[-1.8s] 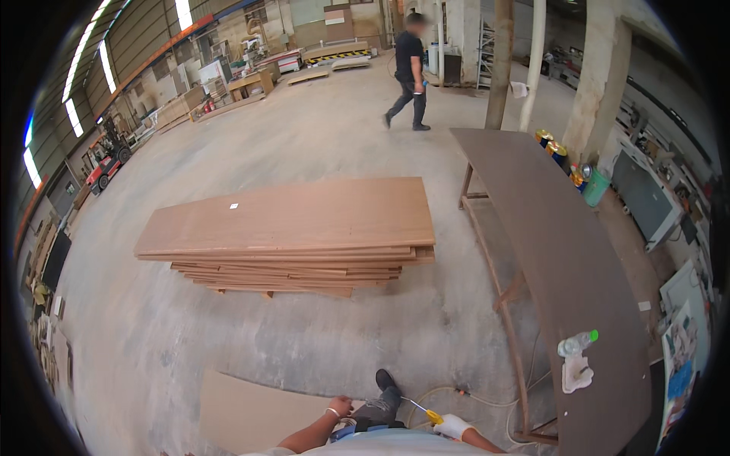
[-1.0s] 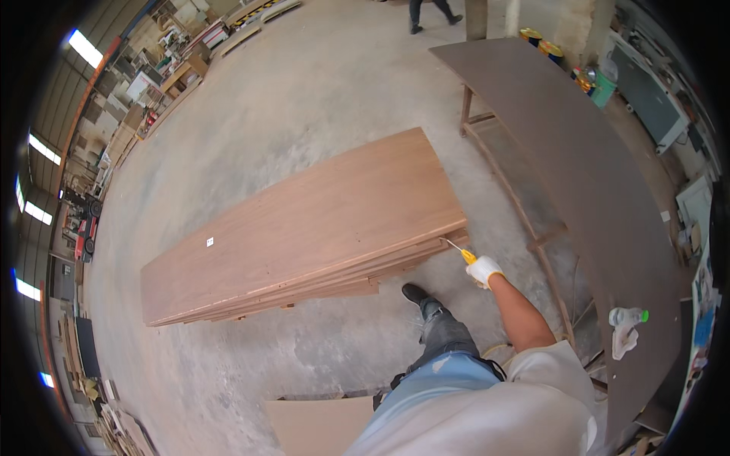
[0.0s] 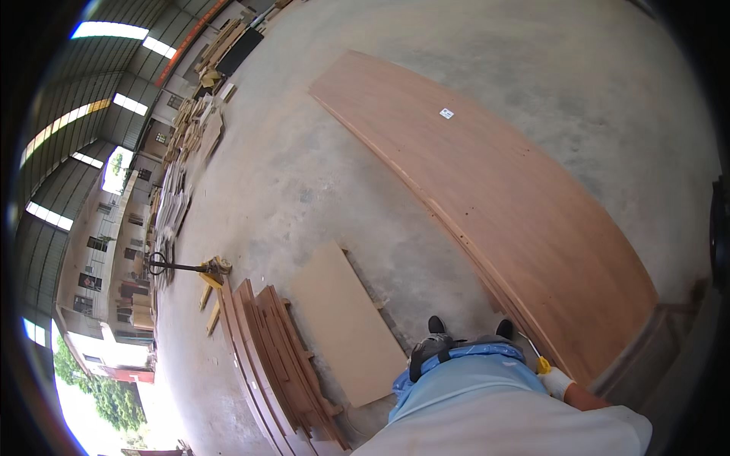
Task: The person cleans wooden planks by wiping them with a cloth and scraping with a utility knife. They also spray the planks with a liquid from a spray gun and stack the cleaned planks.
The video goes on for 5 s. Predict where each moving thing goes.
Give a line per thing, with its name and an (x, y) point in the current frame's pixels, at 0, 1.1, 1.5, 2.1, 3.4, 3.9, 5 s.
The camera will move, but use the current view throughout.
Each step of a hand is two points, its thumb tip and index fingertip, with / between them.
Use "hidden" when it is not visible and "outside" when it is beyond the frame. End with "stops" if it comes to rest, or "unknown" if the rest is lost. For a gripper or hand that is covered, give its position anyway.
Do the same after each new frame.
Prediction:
yellow air spray gun with hose: (543, 365) (508, 388) (577, 355) (446, 172) (389, 145) (378, 143) (340, 199)
left hand: (371, 377)/(369, 375) (360, 364)/(365, 362) (369, 367)/(379, 366) (378, 350)/(384, 353) (304, 239)/(305, 244) (294, 164)/(294, 166) (305, 126)/(306, 128)
right hand: (535, 376)/(533, 376) (498, 396)/(496, 398) (562, 361)/(562, 366) (444, 185)/(448, 189) (379, 155)/(382, 160) (367, 149)/(372, 155) (331, 203)/(335, 207)

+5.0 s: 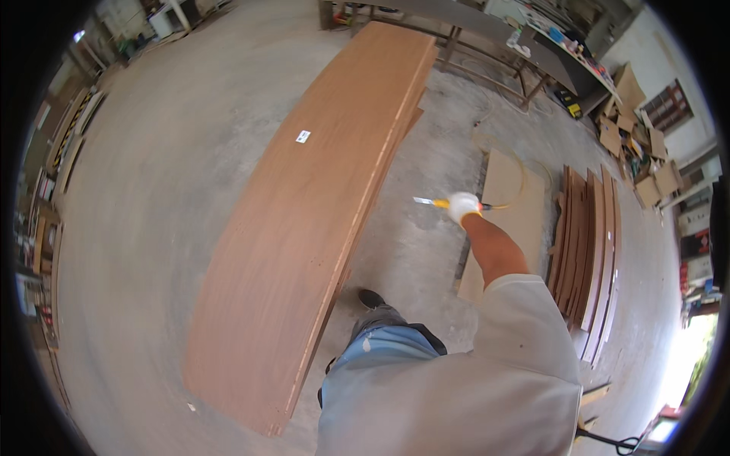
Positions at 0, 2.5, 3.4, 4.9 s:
yellow air spray gun with hose: (440, 204) (251, 372) (237, 391) (433, 282)
left hand: (335, 409)/(336, 408) (414, 428)/(414, 424) (410, 428)/(410, 423) (305, 318)/(316, 311)
right hand: (452, 205)/(452, 205) (254, 370)/(255, 360) (241, 389)/(244, 382) (437, 291)/(441, 288)

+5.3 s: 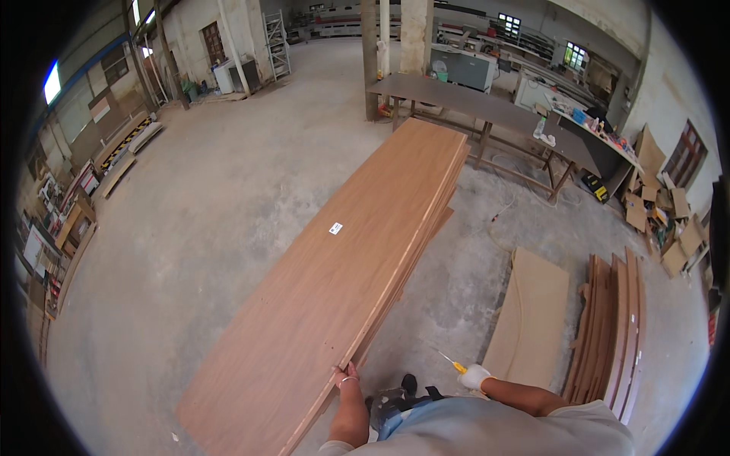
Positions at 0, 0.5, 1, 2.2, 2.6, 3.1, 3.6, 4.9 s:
yellow air spray gun with hose: (460, 368) (427, 371) (449, 344) (492, 305) (504, 277) (500, 217) (487, 185) (483, 156)
left hand: (328, 364)/(337, 361) (334, 381)/(342, 376) (311, 400)/(321, 394) (371, 316)/(378, 324) (416, 237)/(426, 240) (416, 237)/(421, 237) (399, 227)/(404, 227) (455, 174)/(447, 168)
right hand: (459, 379)/(464, 379) (428, 378)/(435, 378) (438, 353)/(443, 359) (491, 308)/(492, 309) (500, 280)/(501, 283) (497, 219)/(499, 223) (489, 187)/(490, 192) (488, 155)/(488, 160)

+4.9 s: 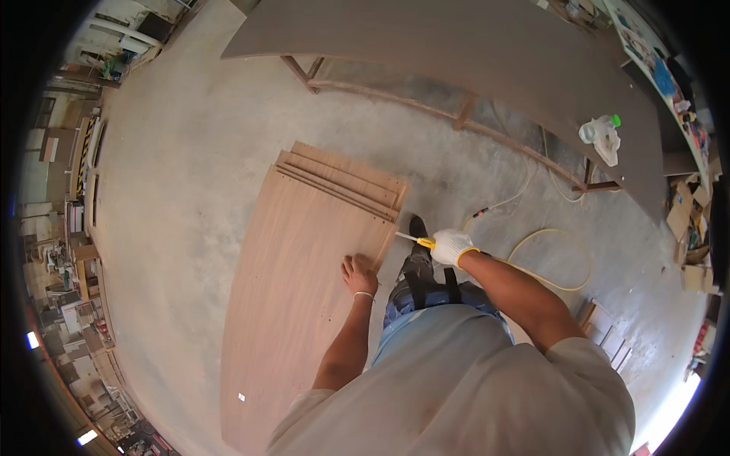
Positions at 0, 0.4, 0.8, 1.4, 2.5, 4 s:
yellow air spray gun with hose: (425, 243) (439, 209) (407, 201) (500, 188) (510, 173) (527, 223)
left hand: (368, 269)/(355, 252) (382, 231)/(382, 213) (390, 242)/(391, 229) (404, 248)/(393, 238) (423, 269)/(418, 264) (396, 297)/(398, 294)
right hand: (435, 248)/(438, 246) (448, 212)/(453, 212) (416, 202)/(421, 201) (505, 191)/(507, 190) (508, 179)/(506, 162) (536, 229)/(534, 222)

